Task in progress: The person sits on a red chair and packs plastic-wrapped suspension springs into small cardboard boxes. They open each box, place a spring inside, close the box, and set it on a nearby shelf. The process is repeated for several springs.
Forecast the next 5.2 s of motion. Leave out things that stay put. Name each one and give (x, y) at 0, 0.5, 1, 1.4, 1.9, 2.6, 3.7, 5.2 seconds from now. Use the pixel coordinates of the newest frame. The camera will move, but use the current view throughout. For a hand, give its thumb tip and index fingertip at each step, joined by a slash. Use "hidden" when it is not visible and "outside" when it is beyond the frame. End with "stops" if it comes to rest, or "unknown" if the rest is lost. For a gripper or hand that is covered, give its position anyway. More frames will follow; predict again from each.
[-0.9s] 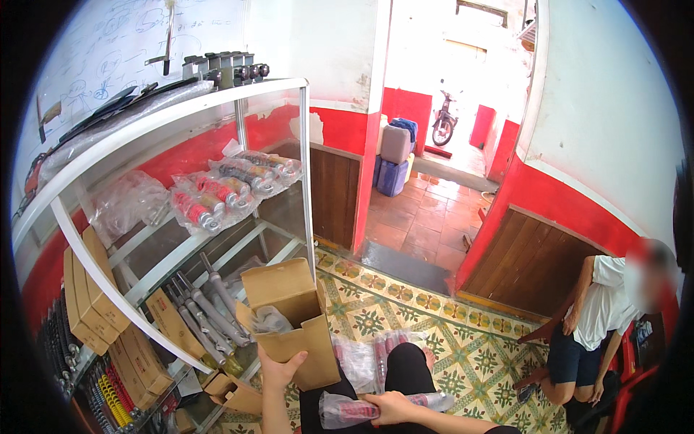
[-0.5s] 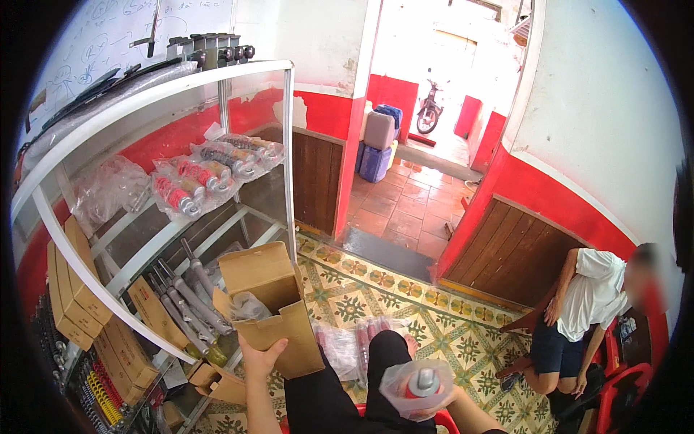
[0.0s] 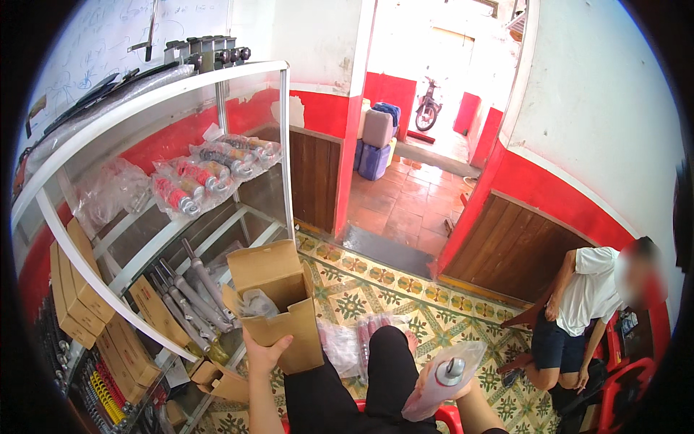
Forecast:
small brown cardboard box: (278, 311) (284, 312) (296, 311) (307, 315) (310, 320) (307, 320) (295, 350) (294, 354)
plastic-wrapped red suspension spring: (440, 382) (439, 378) (443, 364) (458, 236) (380, 224) (341, 231) (312, 247) (287, 299)
left hand: (290, 337)/(261, 317) (296, 339)/(267, 313) (303, 338)/(272, 308) (315, 340)/(286, 306) (319, 343)/(291, 308) (319, 345)/(291, 310) (299, 347)/(270, 300) (280, 333)/(241, 287)
right hand: (435, 399)/(426, 378) (440, 372)/(437, 361) (501, 310)/(485, 303) (617, 137)/(598, 127) (445, 74)/(437, 77) (359, 103)/(361, 116) (281, 119)/(274, 122) (261, 289)/(269, 278)

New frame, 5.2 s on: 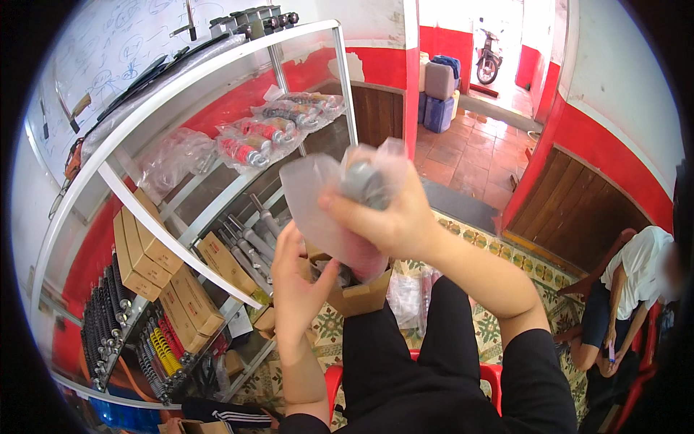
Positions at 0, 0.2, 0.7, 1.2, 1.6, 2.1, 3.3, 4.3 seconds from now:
small brown cardboard box: (356, 286) (347, 282) (341, 266) (332, 256) (337, 257) (343, 263) stops
plastic-wrapped red suspension spring: (352, 217) (347, 230) (349, 242) (347, 241) (342, 242) hidden hidden hidden
left hand: (344, 265)/(309, 221) (342, 289)/(272, 248) (354, 279)/(315, 251) (329, 274)/(294, 251) (318, 260)/(303, 246) (327, 263)/(295, 243) (320, 263)/(306, 236) (347, 273)/(306, 240)
right hand: (328, 207)/(336, 199) (325, 216)/(345, 214) (343, 246)/(348, 235) (393, 213)/(364, 212) (357, 234)/(341, 206) (356, 250)/(350, 243) (361, 264)/(361, 249) (368, 266)/(364, 253)

